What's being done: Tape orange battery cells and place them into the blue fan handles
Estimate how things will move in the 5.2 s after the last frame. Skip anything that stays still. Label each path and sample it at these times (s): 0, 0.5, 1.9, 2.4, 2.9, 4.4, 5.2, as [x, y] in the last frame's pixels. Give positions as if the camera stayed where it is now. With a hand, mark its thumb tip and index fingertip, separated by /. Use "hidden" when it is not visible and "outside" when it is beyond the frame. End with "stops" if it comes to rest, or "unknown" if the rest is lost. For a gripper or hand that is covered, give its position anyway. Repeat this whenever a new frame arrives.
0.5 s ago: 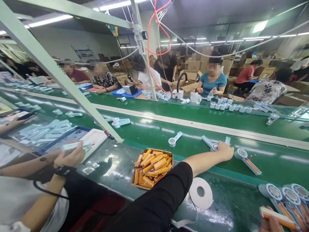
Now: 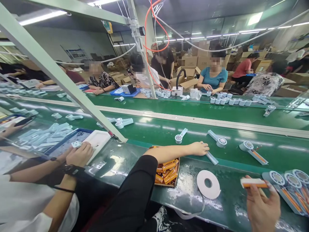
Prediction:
white tape roll: [208, 184] [208, 184] [210, 185] [196, 171] [160, 160] [161, 162] [207, 187]
orange battery cell: [254, 184] [223, 157] hidden hidden [230, 151] stops
light blue fan handle: [211, 157] [215, 159] [217, 147] [214, 143] [226, 147] stops
orange battery cell: hidden hidden hidden hidden hidden [172, 153] [285, 163]
left hand: [205, 154]/[204, 155] [211, 158]/[209, 155] [207, 175]/[209, 168] [193, 184]/[197, 174] [158, 170]/[161, 166] [153, 170]/[163, 164] [199, 205]/[208, 196]
right hand: [251, 186]/[263, 186] [223, 158]/[224, 153] [220, 155]/[218, 154] [218, 149]/[219, 151] [167, 195]/[169, 198] [171, 158]/[173, 161] [275, 161]/[282, 159]

